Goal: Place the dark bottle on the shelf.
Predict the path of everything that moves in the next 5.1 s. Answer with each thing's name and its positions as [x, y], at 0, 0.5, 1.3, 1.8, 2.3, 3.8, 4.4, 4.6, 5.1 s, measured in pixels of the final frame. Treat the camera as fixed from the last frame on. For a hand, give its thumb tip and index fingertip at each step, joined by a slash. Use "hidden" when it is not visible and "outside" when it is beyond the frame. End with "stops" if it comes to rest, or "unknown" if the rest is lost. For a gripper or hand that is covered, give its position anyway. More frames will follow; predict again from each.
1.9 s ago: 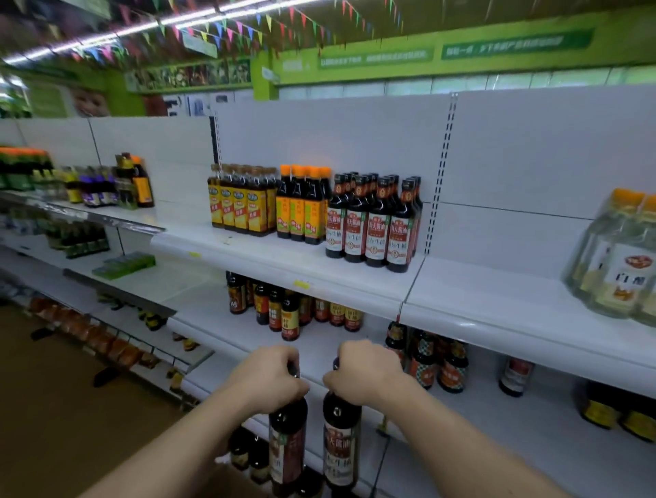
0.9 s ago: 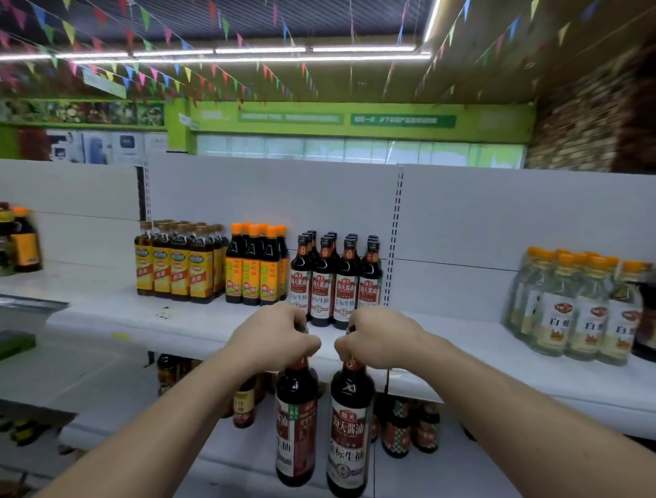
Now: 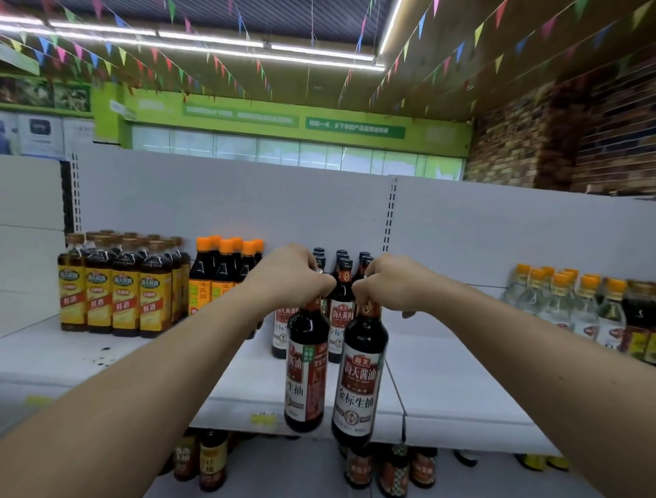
dark soy sauce bottle with black cap: [306, 365] [302, 340] [294, 337] [294, 338] [293, 338] [282, 323] [284, 321] stops
dark soy sauce bottle with black cap: [362, 375] [352, 348] [330, 346] [330, 343] [333, 340] [321, 332] stops
left hand: [326, 286]/[311, 285] [320, 270]/[306, 275] [315, 280]/[306, 278] [311, 284]/[307, 280] [315, 290]/[300, 280] [291, 357]/[273, 337] [293, 355]/[276, 338] stops
right hand: [356, 295]/[368, 302] [345, 279]/[354, 288] [321, 275]/[332, 278] [323, 280]/[332, 287] [326, 292]/[344, 269] [302, 360]/[319, 341] [298, 353]/[319, 338] stops

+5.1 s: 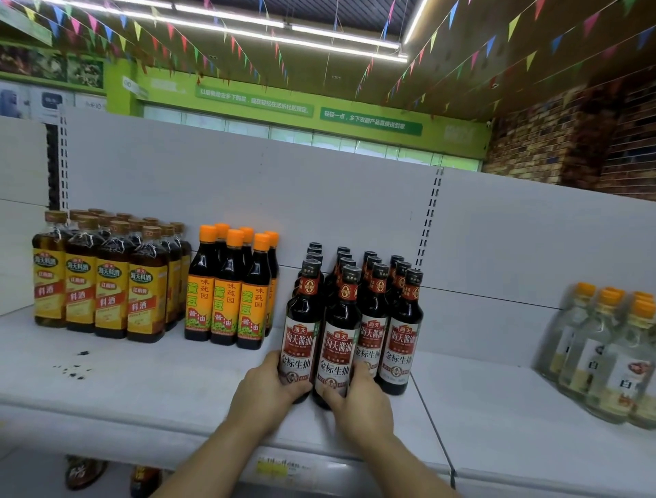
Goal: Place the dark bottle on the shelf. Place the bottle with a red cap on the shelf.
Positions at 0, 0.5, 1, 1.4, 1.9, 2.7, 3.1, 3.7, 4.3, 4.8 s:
dark soy sauce bottle with black cap: [339, 343] [340, 343] [338, 340] [325, 348] stops
left hand: [310, 383]/[292, 357] [312, 382]/[295, 354] [303, 384]/[283, 373] [328, 405]/[323, 388] outside outside outside outside outside outside
right hand: [318, 381]/[343, 363] [316, 382]/[340, 363] [336, 403]/[347, 396] [370, 415]/[376, 409] outside/[450, 492] outside outside outside outside outside

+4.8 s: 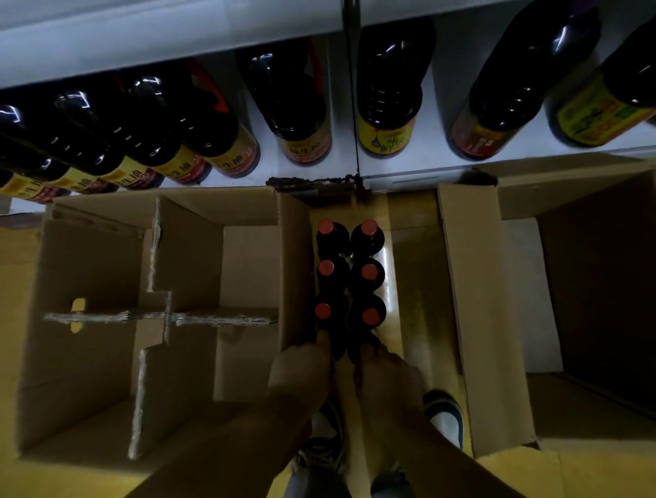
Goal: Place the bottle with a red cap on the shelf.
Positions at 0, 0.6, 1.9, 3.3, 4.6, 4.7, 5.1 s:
red-capped bottle with red and yellow label: [331, 342] [333, 357] hidden hidden hidden hidden hidden
red-capped bottle with red and yellow label: [364, 345] [373, 363] hidden hidden hidden hidden hidden
left hand: [321, 359]/[323, 336] [332, 379]/[330, 350] unknown
right hand: [366, 403]/[364, 379] [369, 403]/[377, 384] unknown

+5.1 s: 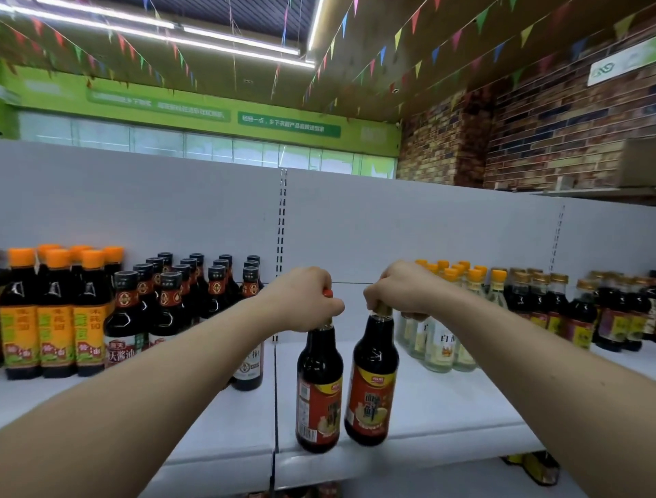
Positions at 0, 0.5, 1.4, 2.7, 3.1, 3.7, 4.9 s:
red-capped bottle with red and yellow label: [319, 385] [311, 364] [311, 359] [311, 344] [308, 330] [306, 321] [302, 310]
red-capped bottle with red and yellow label: [373, 377] [350, 365] [349, 362] [346, 333] [339, 328] [335, 320] [328, 309]
left hand: [335, 302]/[322, 303] [325, 296]/[317, 297] [322, 303]/[313, 287] [319, 373]/[303, 355] [317, 358]/[302, 343] [313, 356]/[295, 341] [307, 338]/[292, 332]
right hand: [367, 301]/[381, 310] [345, 305]/[356, 309] [343, 325]/[355, 311] [341, 339]/[355, 323] [333, 344]/[347, 323] [325, 342]/[341, 327] [319, 329]/[333, 317]

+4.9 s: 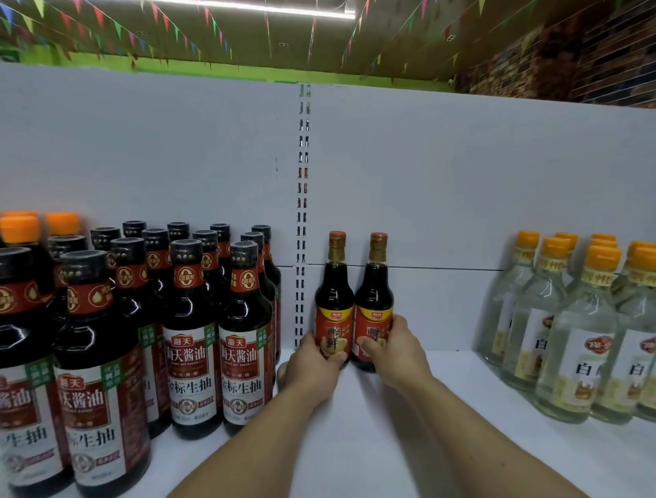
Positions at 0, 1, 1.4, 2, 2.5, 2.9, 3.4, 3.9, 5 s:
left hand: [342, 348]/[321, 336] [326, 381]/[307, 356] [378, 433]/[355, 380] outside outside outside outside outside outside
right hand: [360, 336]/[382, 319] [406, 400]/[412, 389] [458, 450]/[456, 420] outside outside outside outside outside outside

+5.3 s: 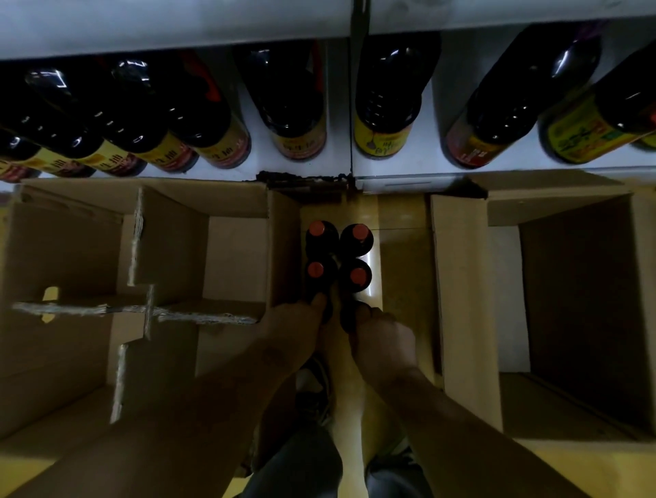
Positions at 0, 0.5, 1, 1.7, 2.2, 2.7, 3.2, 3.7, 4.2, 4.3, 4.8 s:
red-capped bottle with red and yellow label: [322, 307] [328, 330] [350, 433] hidden hidden hidden hidden hidden hidden hidden hidden
red-capped bottle with red and yellow label: [354, 313] [375, 344] [471, 441] hidden hidden hidden hidden hidden hidden hidden hidden
left hand: [314, 324]/[321, 292] [333, 342]/[331, 319] [365, 454]/[350, 385] unknown
right hand: [358, 336]/[358, 316] [375, 355]/[376, 333] [501, 448]/[492, 412] unknown

